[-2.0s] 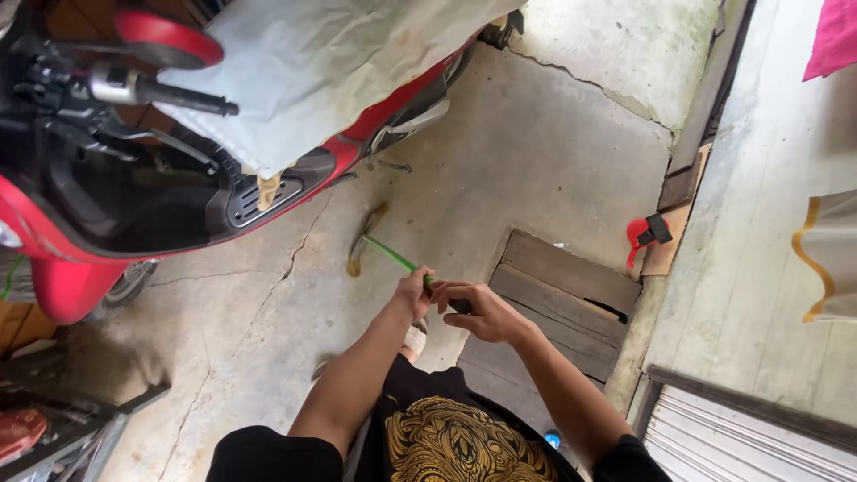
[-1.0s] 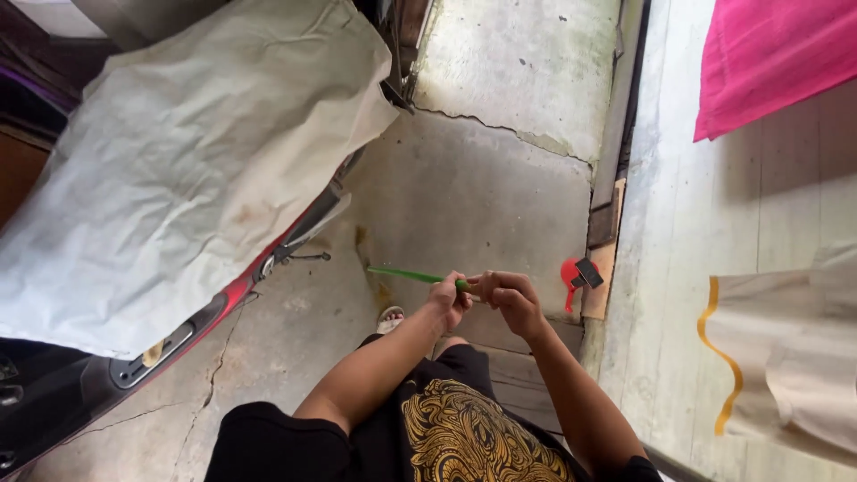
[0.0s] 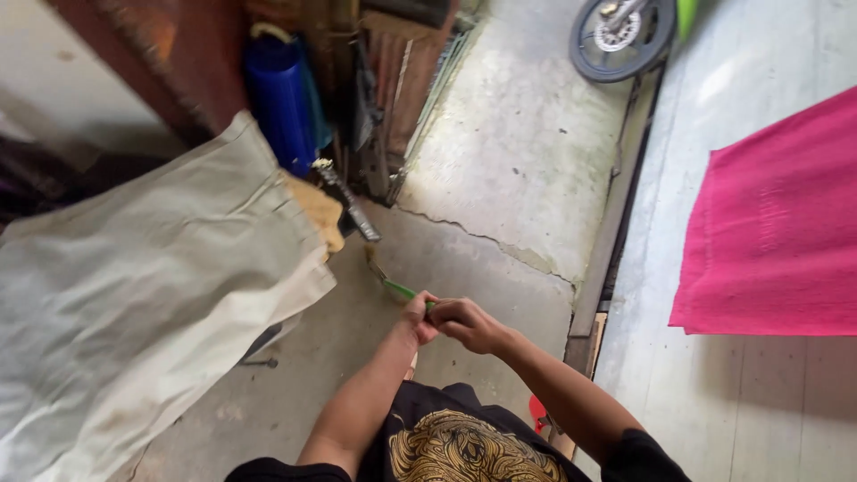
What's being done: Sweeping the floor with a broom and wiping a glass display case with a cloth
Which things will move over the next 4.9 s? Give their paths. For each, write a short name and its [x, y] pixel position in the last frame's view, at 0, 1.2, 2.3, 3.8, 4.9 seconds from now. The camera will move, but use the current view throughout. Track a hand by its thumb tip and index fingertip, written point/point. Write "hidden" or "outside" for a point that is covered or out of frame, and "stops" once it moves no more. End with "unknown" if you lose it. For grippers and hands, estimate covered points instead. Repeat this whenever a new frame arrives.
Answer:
green-handled broom: [403, 291] [422, 232] [336, 375] outside outside
left hand: [439, 298]/[433, 305] [446, 236]/[445, 240] [358, 352]/[360, 363] outside outside
right hand: [435, 327]/[446, 335] [462, 257]/[468, 258] [364, 398]/[369, 406] outside outside

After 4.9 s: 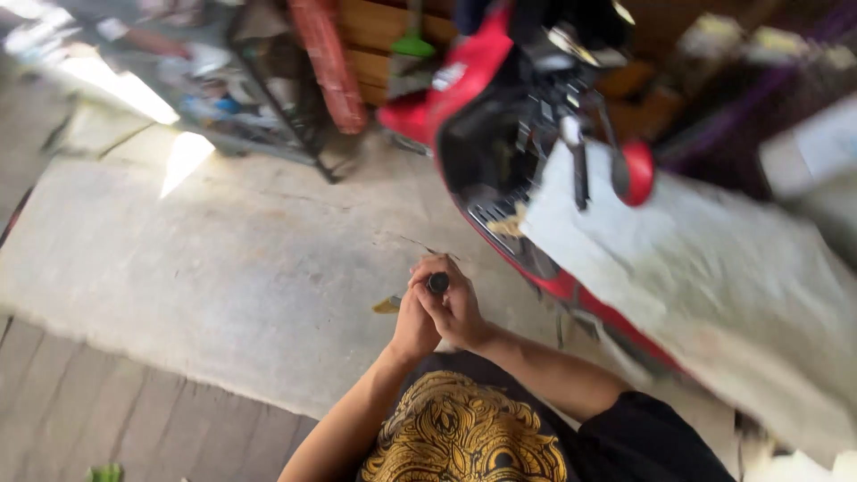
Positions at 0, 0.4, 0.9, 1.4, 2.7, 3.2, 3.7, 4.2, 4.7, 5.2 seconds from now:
green-handled broom: [431, 289] [473, 325] [542, 371] [682, 450] hidden hidden [571, 389] stops
left hand: [446, 297]/[445, 280] [520, 363]/[524, 348] [613, 423]/[632, 383] [594, 388]/[590, 365] [453, 336]/[446, 325] [398, 328]/[390, 318] [477, 332]/[475, 321] [494, 260]/[488, 218] [258, 225]/[233, 191] [217, 151]/[207, 131]
right hand: [418, 284]/[415, 280] [505, 332]/[504, 331] [656, 386]/[649, 395] outside unknown

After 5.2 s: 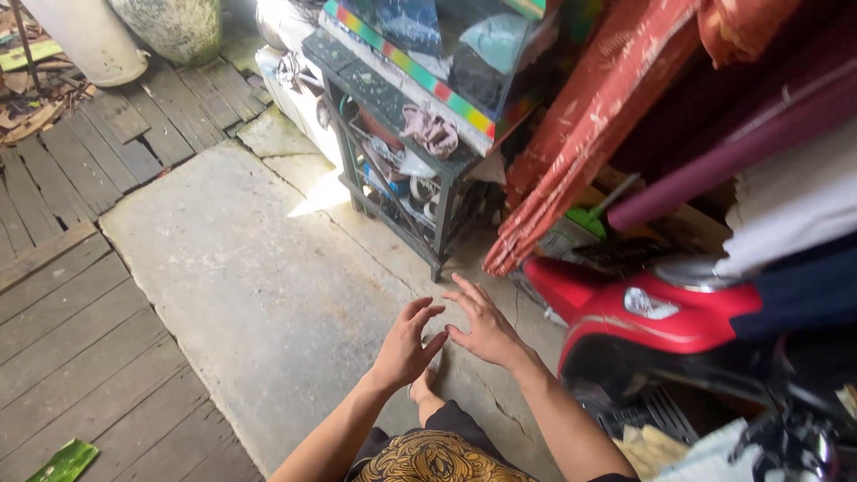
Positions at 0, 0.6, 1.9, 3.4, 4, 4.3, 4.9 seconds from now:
pale pink cloth: [430, 131] [430, 131] [449, 103] outside outside outside outside
left hand: [444, 338]/[442, 310] [450, 168]/[444, 141] [442, 94]/[457, 71] outside outside outside outside
right hand: [448, 331]/[442, 296] [465, 167]/[475, 127] [417, 121]/[453, 99] outside outside outside outside

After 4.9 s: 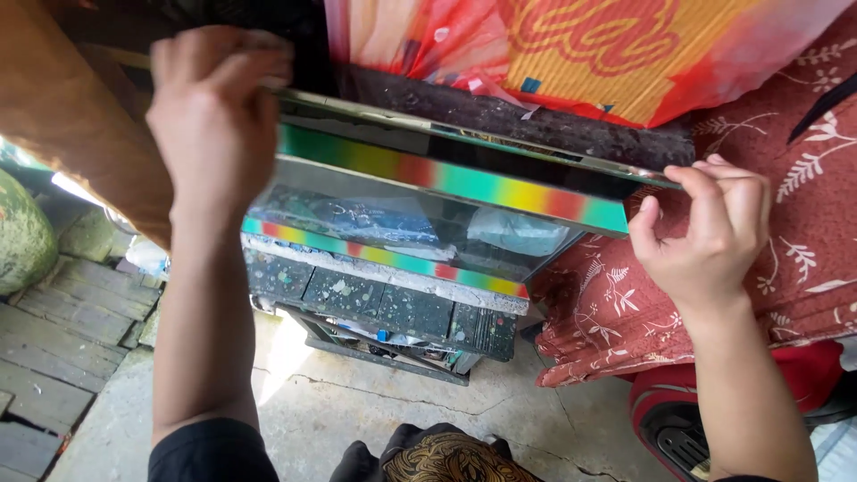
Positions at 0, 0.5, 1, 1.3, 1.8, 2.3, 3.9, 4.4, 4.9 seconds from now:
pale pink cloth: [268, 64] [198, 45] [295, 85] [154, 60] [237, 88] [191, 60] hidden hidden [197, 90]
left hand: [245, 88]/[283, 57] [196, 71]/[222, 47] [316, 110]/[326, 100] [184, 96]/[173, 64] [259, 139]/[263, 95] [221, 110]/[203, 58] outside outside [220, 84]/[191, 61]
right hand: [658, 193]/[671, 173] [659, 197]/[676, 170] [654, 201]/[672, 178] [654, 200]/[675, 179] [652, 202]/[673, 177] [650, 214]/[679, 179] outside unknown

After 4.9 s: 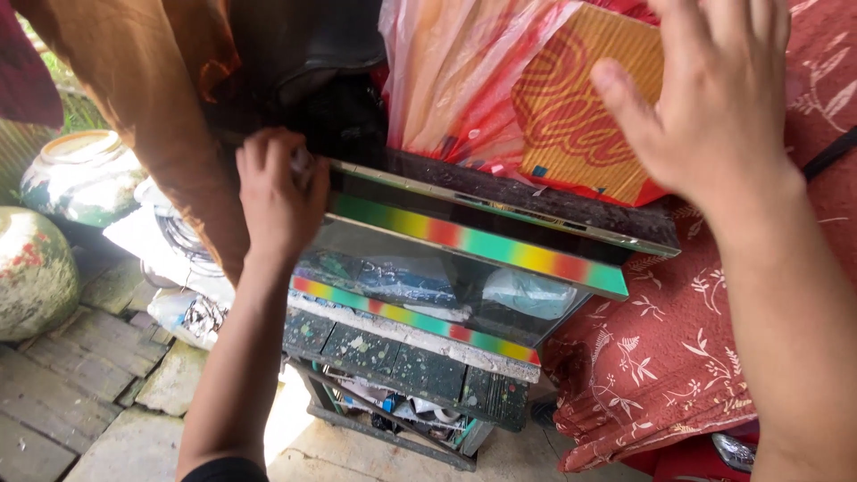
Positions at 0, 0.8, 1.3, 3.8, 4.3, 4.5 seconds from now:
pale pink cloth: [300, 163] [520, 182] [496, 155] [761, 243] [601, 378] [581, 385]
left hand: [316, 160]/[301, 144] [528, 216]/[537, 213] [493, 195]/[493, 185] outside [584, 402]/[562, 376] [607, 439]/[551, 361]
right hand: [597, 57]/outside [628, 281]/[664, 243] [653, 285]/[678, 249] [760, 248]/[787, 224] [611, 389]/[621, 377] [591, 404]/[600, 392]

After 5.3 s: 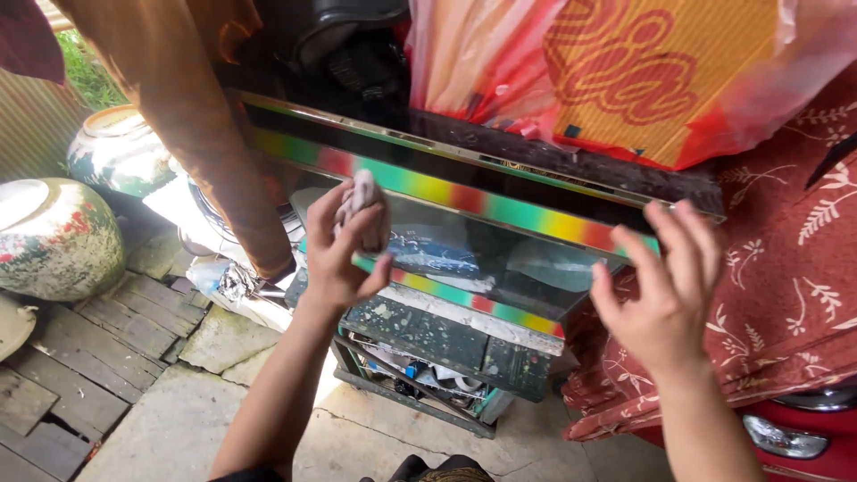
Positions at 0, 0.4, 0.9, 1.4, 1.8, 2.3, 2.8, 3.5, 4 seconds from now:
pale pink cloth: [362, 212] [357, 129] [258, 100] [256, 94] [248, 84] [342, 122] [379, 164] [379, 170] [403, 202]
left hand: [393, 251]/[378, 209] [410, 171]/[417, 124] [294, 133]/[308, 86] [288, 116]/[286, 71] [280, 109]/[274, 67] [377, 151]/[379, 112] [391, 182]/[397, 169] [385, 167]/[360, 157] [409, 200]/[400, 198]
right hand: [599, 256]/[618, 232] [571, 219]/[594, 178] [559, 223]/[595, 177] [560, 219]/[595, 179] [553, 220]/[593, 177] [543, 213]/[592, 172] [574, 214]/[588, 172] [593, 215]/[589, 174] [600, 215]/[589, 176]

